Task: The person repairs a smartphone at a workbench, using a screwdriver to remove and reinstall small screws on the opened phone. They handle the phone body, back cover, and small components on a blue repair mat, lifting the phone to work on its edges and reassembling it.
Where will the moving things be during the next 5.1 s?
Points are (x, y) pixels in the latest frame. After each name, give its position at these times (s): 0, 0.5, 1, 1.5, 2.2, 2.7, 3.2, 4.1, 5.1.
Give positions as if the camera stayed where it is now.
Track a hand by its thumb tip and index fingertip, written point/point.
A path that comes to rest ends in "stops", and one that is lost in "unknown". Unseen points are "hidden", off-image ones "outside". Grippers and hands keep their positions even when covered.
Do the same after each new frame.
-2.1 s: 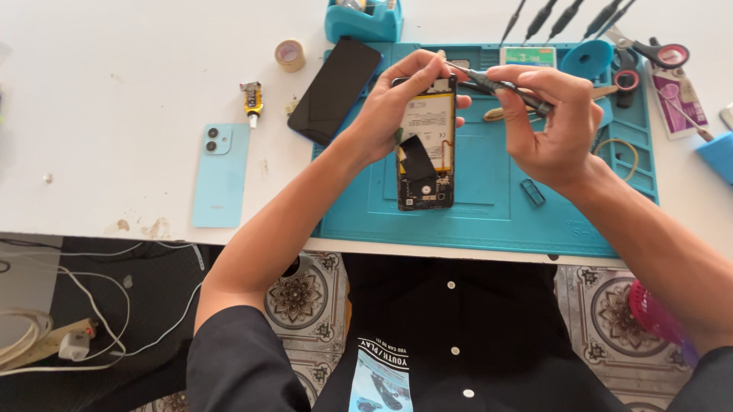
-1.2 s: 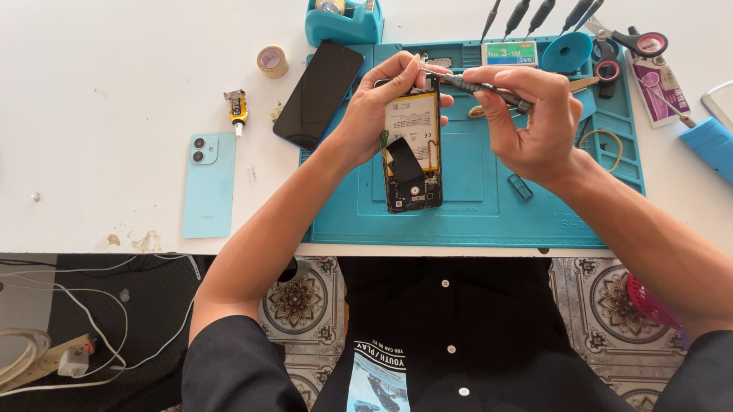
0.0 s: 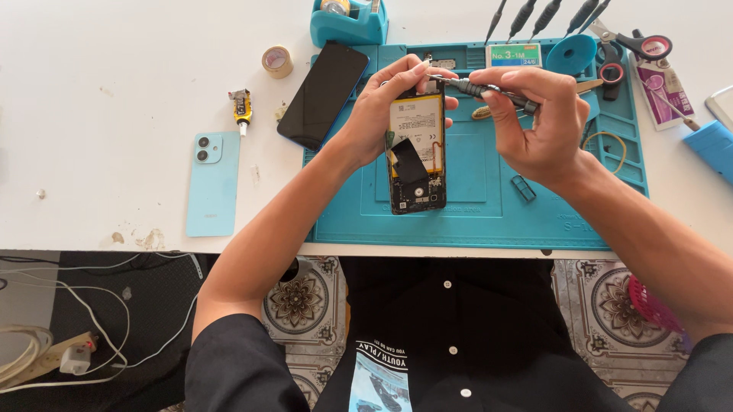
dark gray precision screwdriver: (488, 93) (486, 94) (493, 93) (516, 69) (488, 86) (486, 86) (479, 87) (472, 72) (469, 78)
left hand: (417, 66)/(416, 92) (418, 66)/(417, 92) (424, 68)/(424, 94) (433, 80)/(438, 103) (425, 80)/(456, 74) (395, 56)/(452, 66) (392, 57)/(451, 71) (394, 57)/(446, 80) (396, 60)/(447, 82)
right hand: (485, 90)/(512, 74) (485, 90)/(511, 74) (487, 88)/(518, 67) (503, 73)/(567, 45) (480, 97)/(526, 58) (484, 94)/(508, 55) (475, 95)/(494, 57) (477, 89)/(491, 26) (473, 95)/(483, 37)

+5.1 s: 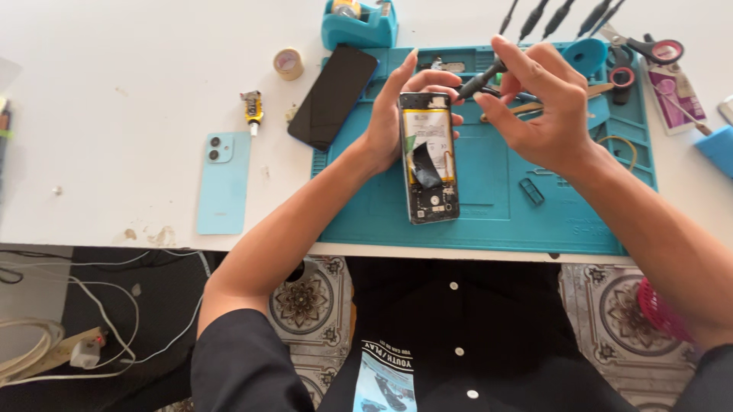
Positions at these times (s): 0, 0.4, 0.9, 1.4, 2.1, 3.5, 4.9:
opened smartphone with exposed battery: (428, 157) (428, 157) (428, 157) (395, 125) (384, 107) (392, 112) (392, 113)
dark gray precision screwdriver: (479, 80) (475, 80) (475, 82) (507, 63) (493, 68) (485, 72) (452, 126)
left hand: (407, 62)/(456, 84) (404, 60)/(456, 85) (407, 62)/(456, 86) (364, 36)/(415, 41) (335, 33)/(393, 19) (352, 36)/(400, 37) (348, 33)/(399, 38)
right hand: (483, 97)/(493, 40) (484, 97)/(493, 43) (480, 94)/(489, 49) (506, 71)/(528, 24) (495, 68)/(513, 16) (489, 73)/(506, 18) (451, 132)/(452, 81)

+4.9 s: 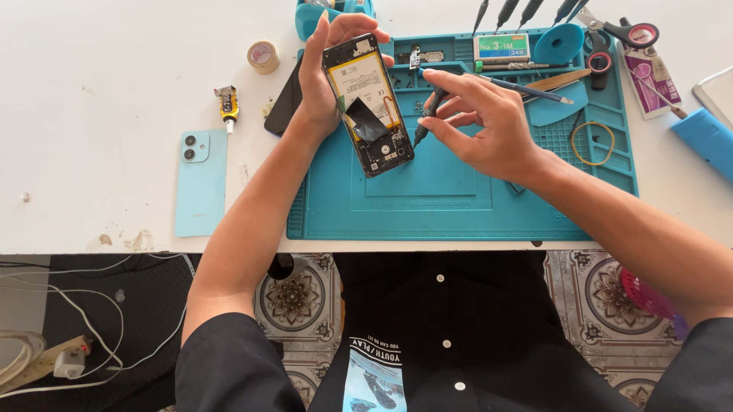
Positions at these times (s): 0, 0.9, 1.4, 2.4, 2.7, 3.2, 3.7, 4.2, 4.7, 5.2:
dark gray precision screwdriver: (428, 117) (427, 149) (433, 159) (446, 157) (446, 157) (452, 157) (457, 156) (454, 160) (472, 104) (465, 102)
left hand: (318, 22)/(371, 27) (318, 23)/(370, 27) (320, 25)/(369, 26) (321, 27)/(370, 28) (320, 27)/(369, 29) (325, 22)/(374, 25) (324, 17)/(372, 22) (328, 17)/(375, 23) (331, 16)/(377, 23) (339, 17)/(380, 27)
right hand: (428, 123)/(426, 70) (417, 167)/(436, 147) (419, 171)/(421, 158) (427, 175)/(443, 152) (424, 173)/(441, 151) (436, 168)/(447, 153) (440, 163)/(450, 150) (447, 166)/(434, 156) (460, 114)/(451, 97) (452, 109)/(444, 91)

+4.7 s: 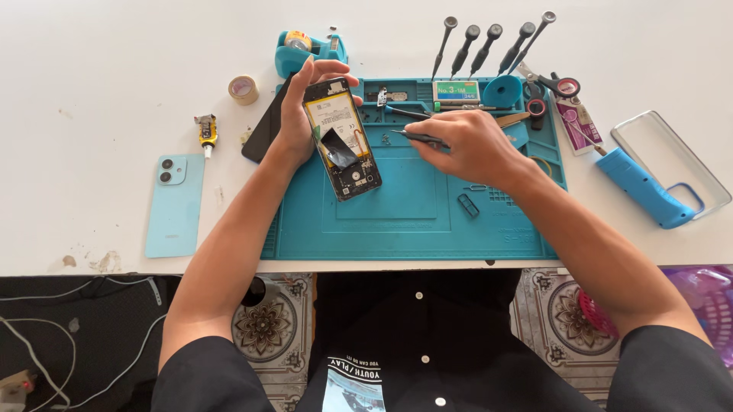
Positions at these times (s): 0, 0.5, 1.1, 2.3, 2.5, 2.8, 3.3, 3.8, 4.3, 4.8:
opened smartphone with exposed battery: (341, 138) (345, 139) (345, 138) (342, 140) (344, 141) (344, 142) (345, 141) (345, 141) (349, 144) (353, 151)
dark gray precision screwdriver: (426, 138) (421, 137) (415, 136) (389, 182) (391, 180) (387, 181) (385, 183) (385, 186) (415, 121) (408, 119)
left hand: (305, 63)/(345, 69) (312, 63)/(348, 72) (315, 64)/(351, 73) (314, 69)/(349, 76) (315, 70)/(351, 76) (316, 70)/(351, 77) (317, 70)/(351, 78) (317, 70)/(351, 77) (337, 82)/(351, 94) (358, 101)/(364, 107)
right hand: (417, 147)/(409, 132) (410, 143)/(403, 127) (408, 143)/(402, 129) (388, 197)/(373, 183) (389, 192)/(375, 178) (384, 194)/(370, 180) (382, 196)/(366, 182) (383, 198)/(366, 184) (408, 128)/(402, 111) (402, 128)/(397, 107)

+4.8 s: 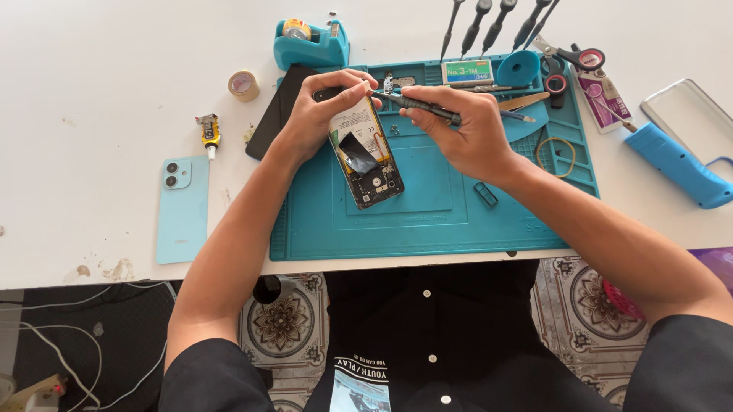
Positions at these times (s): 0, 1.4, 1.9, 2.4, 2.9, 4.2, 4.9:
opened smartphone with exposed battery: (360, 144) (362, 146) (363, 146) (362, 146) (359, 143) (351, 139) (340, 141)
dark gray precision screwdriver: (418, 105) (417, 108) (418, 107) (417, 109) (419, 132) (403, 190) (401, 192)
left hand: (362, 89)/(369, 96) (363, 90)/(370, 96) (364, 91)/(370, 96) (366, 93)/(372, 96) (331, 64)/(366, 55) (325, 70)/(332, 48) (304, 76)/(305, 46)
right hand: (411, 116)/(405, 93) (408, 119)/(404, 94) (409, 119)/(406, 94) (408, 119)/(405, 94) (406, 143)/(404, 128) (397, 203)/(384, 190) (393, 208)/(386, 189)

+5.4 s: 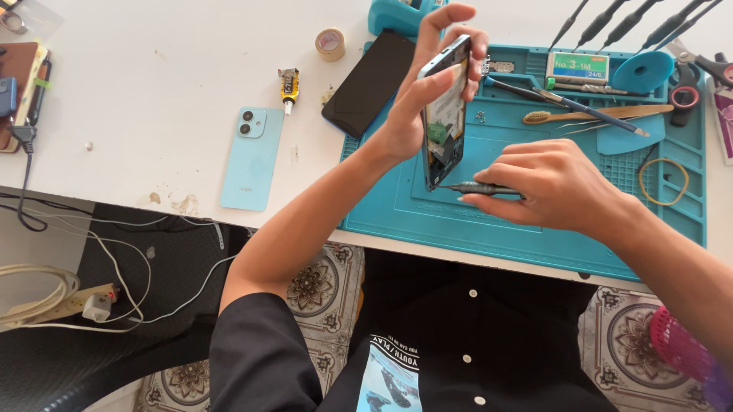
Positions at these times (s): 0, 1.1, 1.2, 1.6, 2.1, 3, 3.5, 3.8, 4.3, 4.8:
opened smartphone with exposed battery: (444, 114) (438, 98) stops
dark gray precision screwdriver: (483, 189) (489, 179) (491, 177) (494, 173) (495, 172) (494, 170) (493, 171) (495, 172) (494, 175) (490, 183)
left hand: (445, 82)/(464, 21) (446, 51)/(474, 40) stops
right hand: (471, 204)/(483, 186) (478, 188)/(481, 172) (478, 185)/(484, 169) (479, 181)/(486, 165) (479, 180)/(486, 163) (482, 180)/(487, 162) (480, 183)/(480, 163) (481, 187)/(480, 164) (481, 188)/(480, 160) (482, 190)/(480, 170)

